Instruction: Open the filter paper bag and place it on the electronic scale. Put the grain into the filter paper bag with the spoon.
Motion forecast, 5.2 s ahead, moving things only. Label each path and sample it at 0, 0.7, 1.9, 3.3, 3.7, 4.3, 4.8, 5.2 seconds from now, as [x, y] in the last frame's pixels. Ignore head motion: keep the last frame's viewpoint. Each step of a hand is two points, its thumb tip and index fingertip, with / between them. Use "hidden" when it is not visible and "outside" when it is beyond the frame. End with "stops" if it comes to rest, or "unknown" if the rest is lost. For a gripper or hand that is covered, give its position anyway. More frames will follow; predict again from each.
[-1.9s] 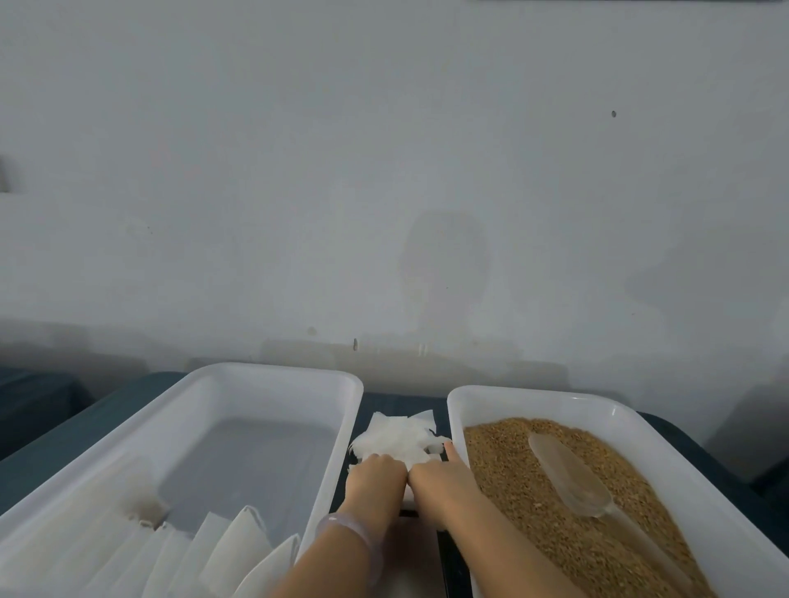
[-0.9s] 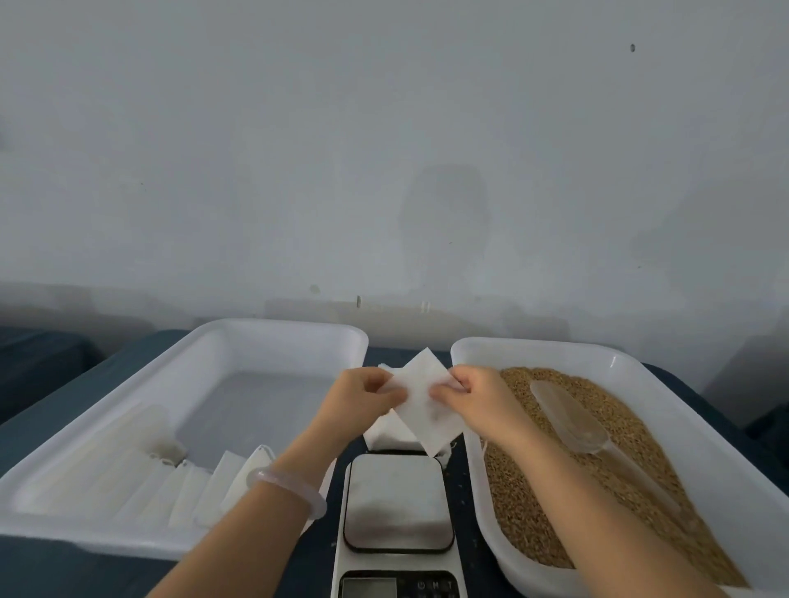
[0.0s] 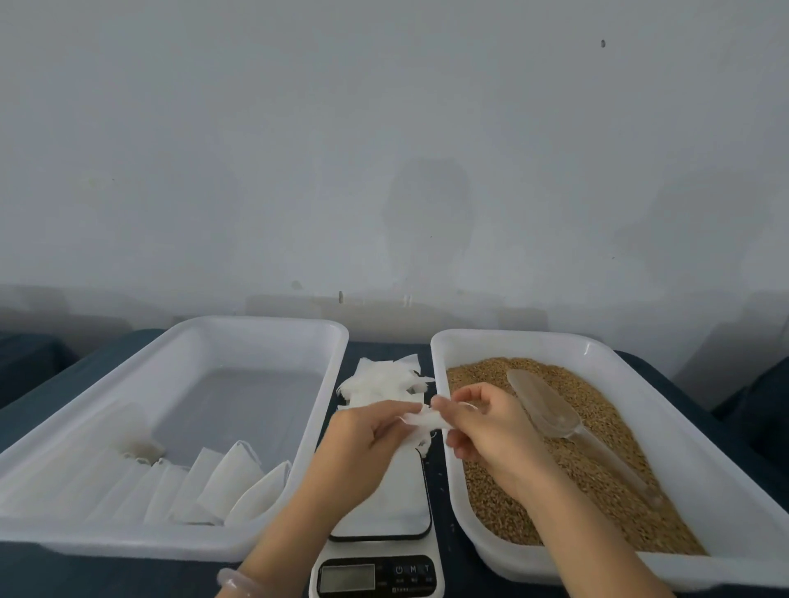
white filter paper bag: [425, 422] [402, 420] [414, 433] [430, 406] [431, 402] [450, 404] [463, 398] [507, 394]
clear plastic scoop: [562, 419] [562, 419] [562, 419] [559, 418] [564, 408] [602, 467] [586, 440] [641, 383]
left hand: [409, 422]/[421, 404] [404, 407]/[408, 388] [428, 424]/[427, 422] [467, 429]/[442, 406] [467, 426]/[443, 401] [478, 426]/[452, 395] [493, 421]/[465, 385] [540, 420]/[508, 375]
right hand: [434, 389]/[446, 387] [403, 410]/[412, 396] [438, 436]/[449, 433] [590, 438]/[604, 459] [595, 439]/[601, 432] [635, 473]/[633, 465] [632, 458]/[615, 447] [704, 397]/[676, 381]

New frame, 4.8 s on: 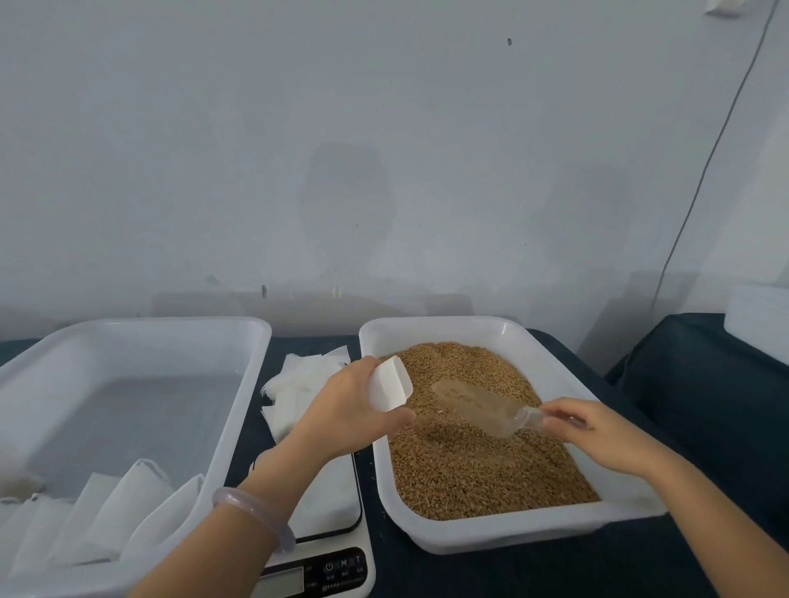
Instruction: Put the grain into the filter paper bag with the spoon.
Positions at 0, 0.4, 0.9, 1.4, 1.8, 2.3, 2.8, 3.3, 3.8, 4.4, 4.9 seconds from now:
white filter paper bag: [387, 387] [430, 379] [444, 403] [439, 402] [432, 396] [415, 384] [412, 381] [426, 387] [439, 397] [437, 398] [431, 393]
clear plastic scoop: [501, 414] [541, 359] [520, 379] [497, 361] [498, 352] [526, 439] [502, 439] [547, 379] [521, 360] [507, 356] [509, 372]
left hand: [417, 406]/[390, 373] [459, 400]/[431, 360] [473, 429]/[440, 391] [471, 421]/[439, 388] [452, 410]/[433, 389] [439, 400]/[427, 379] [431, 400]/[422, 377] [444, 405]/[433, 380] [459, 413]/[443, 392] [458, 411]/[440, 394] [453, 401]/[439, 386]
right hand: [540, 425]/[526, 416] [592, 365]/[572, 353] [559, 363]/[543, 352] [526, 329]/[510, 312] [534, 325]/[522, 311] [554, 418]/[541, 403] [540, 426]/[524, 412] [596, 380]/[579, 369] [563, 333]/[546, 325] [548, 331]/[531, 318] [558, 369]/[542, 353]

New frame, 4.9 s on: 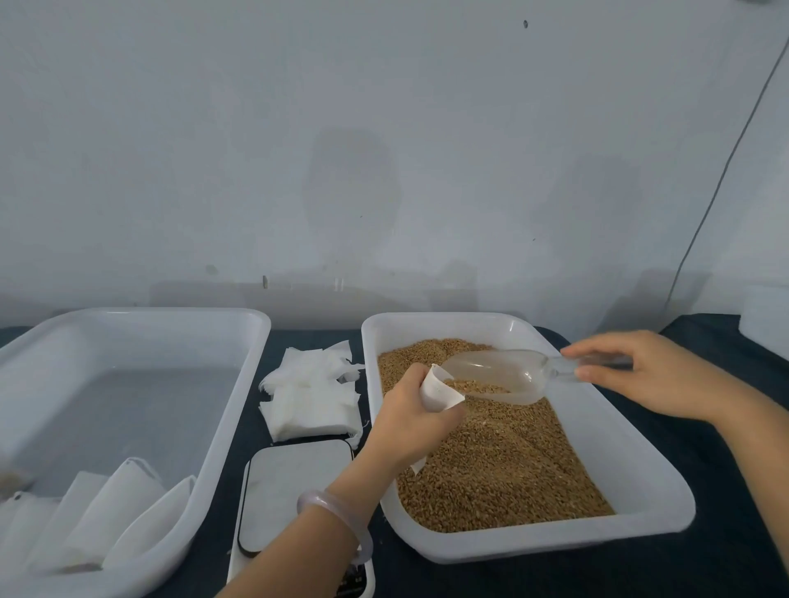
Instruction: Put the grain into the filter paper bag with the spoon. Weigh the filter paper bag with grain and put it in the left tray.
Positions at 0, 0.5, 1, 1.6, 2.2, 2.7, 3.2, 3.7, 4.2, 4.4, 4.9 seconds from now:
white filter paper bag: [436, 395] [403, 382] [295, 402] [294, 469] [302, 468] [301, 474] [298, 477] [283, 468] [282, 473] [292, 460] [297, 471]
clear plastic scoop: [520, 375] [514, 399] [493, 436] [497, 443] stops
left hand: [460, 404]/[446, 387] [423, 358]/[430, 379] [312, 370]/[335, 388] [288, 427]/[299, 417] [290, 459]/[278, 465] [278, 455]/[276, 469] [272, 454]/[282, 460] [259, 440]/[280, 448] [259, 463]/[278, 457] [265, 448]/[281, 453] [276, 456]/[288, 461]
right hand: [573, 373]/[556, 356] [565, 413]/[550, 399] [511, 440]/[507, 407] [291, 474]/[302, 441] [309, 464]/[306, 466] [312, 470]/[309, 473] [295, 514]/[291, 459] [314, 569]/[298, 424] [318, 562]/[297, 429] [298, 533]/[313, 435] [303, 509]/[308, 455]

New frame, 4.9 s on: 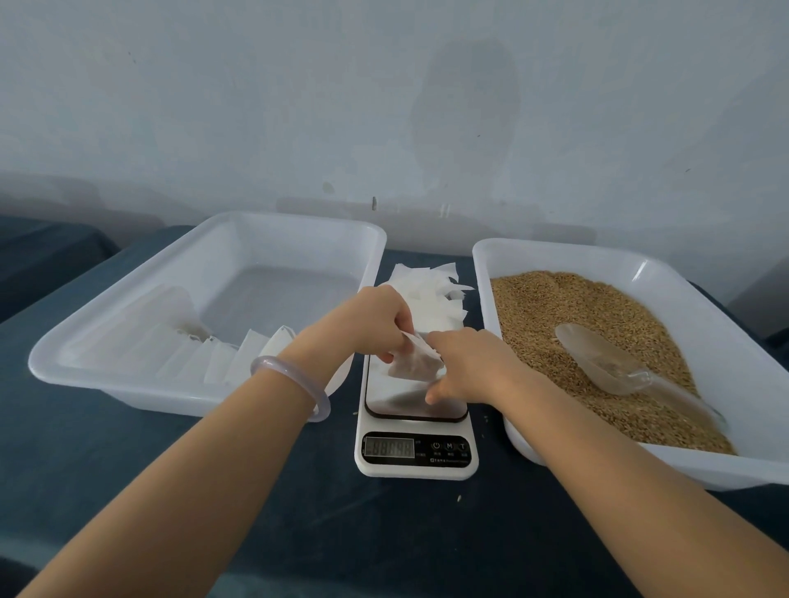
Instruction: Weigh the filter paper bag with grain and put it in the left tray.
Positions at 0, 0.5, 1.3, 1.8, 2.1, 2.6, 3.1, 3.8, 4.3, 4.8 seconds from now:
left hand: [399, 343]/[410, 348] [395, 338]/[405, 343] [394, 338]/[403, 343] [393, 335]/[403, 340] [400, 338]/[407, 342] [401, 343]/[410, 348] [407, 351]/[403, 354] [394, 342]/[411, 312] [371, 311]/[400, 293] [372, 307]/[400, 293]
right hand: [419, 390]/[424, 350] [414, 377]/[424, 352] [453, 441]/[456, 388] [457, 440]/[452, 379] [455, 438]/[447, 365] [433, 360]/[433, 346] [423, 357]/[418, 351] [419, 376]/[452, 346] [430, 359]/[448, 309] [423, 361]/[442, 313]

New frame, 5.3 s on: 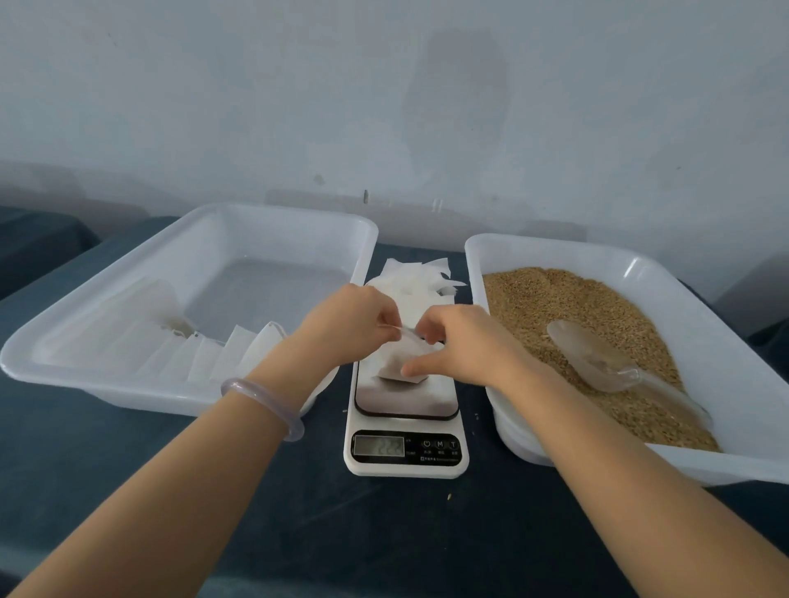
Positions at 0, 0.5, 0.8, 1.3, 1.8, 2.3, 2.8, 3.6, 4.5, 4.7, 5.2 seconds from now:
white filter paper bag: [403, 356] [416, 320] [417, 332] [419, 343] [421, 341] [445, 325] [489, 293] [565, 310] [561, 305] [552, 298] [526, 295]
clear plastic scoop: [610, 367] [610, 367] [610, 367] [610, 367] [610, 367] [608, 367] [605, 363] [694, 270] [664, 307] [643, 317] [599, 360]
left hand: [398, 331]/[399, 326] [443, 354]/[430, 329] [445, 370]/[443, 348] [450, 376]/[446, 348] [443, 382]/[442, 361] [460, 353]/[453, 340] [506, 326]/[493, 292] [586, 341]/[580, 300] [593, 321]/[581, 289] [581, 316]/[574, 294] [555, 288]/[551, 298]
right hand: [395, 371]/[412, 338] [419, 305]/[426, 298] [416, 325]/[422, 321] [434, 333]/[428, 344] [446, 307]/[433, 311] [665, 417]/[663, 392] [663, 391]/[653, 374] outside/[767, 224] [721, 338]/[708, 310] [683, 360]/[676, 333] [662, 386]/[650, 368]

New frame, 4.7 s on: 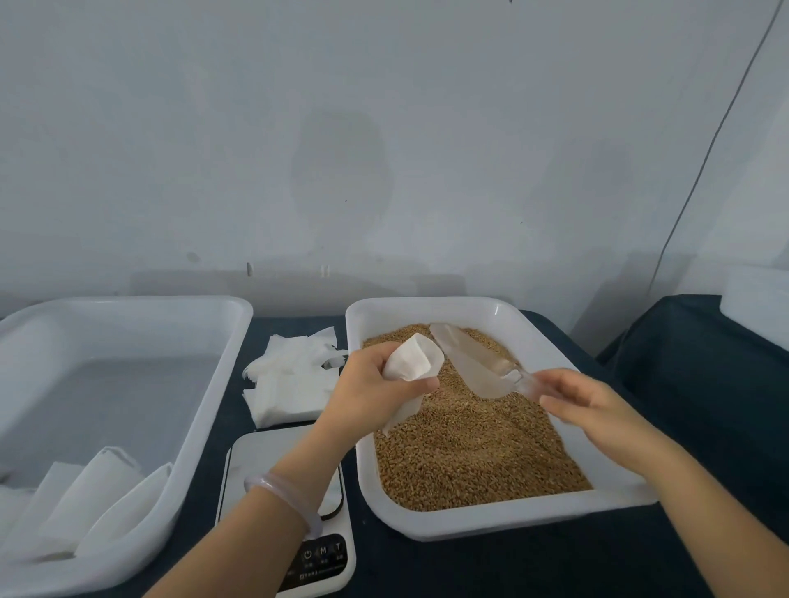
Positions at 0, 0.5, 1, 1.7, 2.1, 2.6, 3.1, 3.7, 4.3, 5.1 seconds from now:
white filter paper bag: [412, 369] [386, 371] [272, 389] [284, 445] [286, 453] [282, 455] [281, 446] [282, 443] [286, 440] [96, 413]
clear plastic scoop: [493, 371] [472, 414] [471, 418] stops
left hand: [438, 382]/[429, 362] [406, 362]/[410, 368] [287, 362]/[321, 336] [281, 429]/[251, 435] [286, 442]/[261, 441] [285, 444]/[259, 444] [255, 447]/[265, 414] [260, 441]/[266, 411] [295, 439]/[283, 403] [64, 382]/[59, 404]
right hand: [533, 404]/[523, 380] [527, 428]/[516, 411] [283, 431]/[277, 382] [312, 440]/[304, 438] [290, 465]/[300, 451] [281, 466]/[300, 453] [263, 467]/[289, 387] [269, 459]/[293, 383] [271, 466]/[289, 387] [116, 376]/[133, 385]

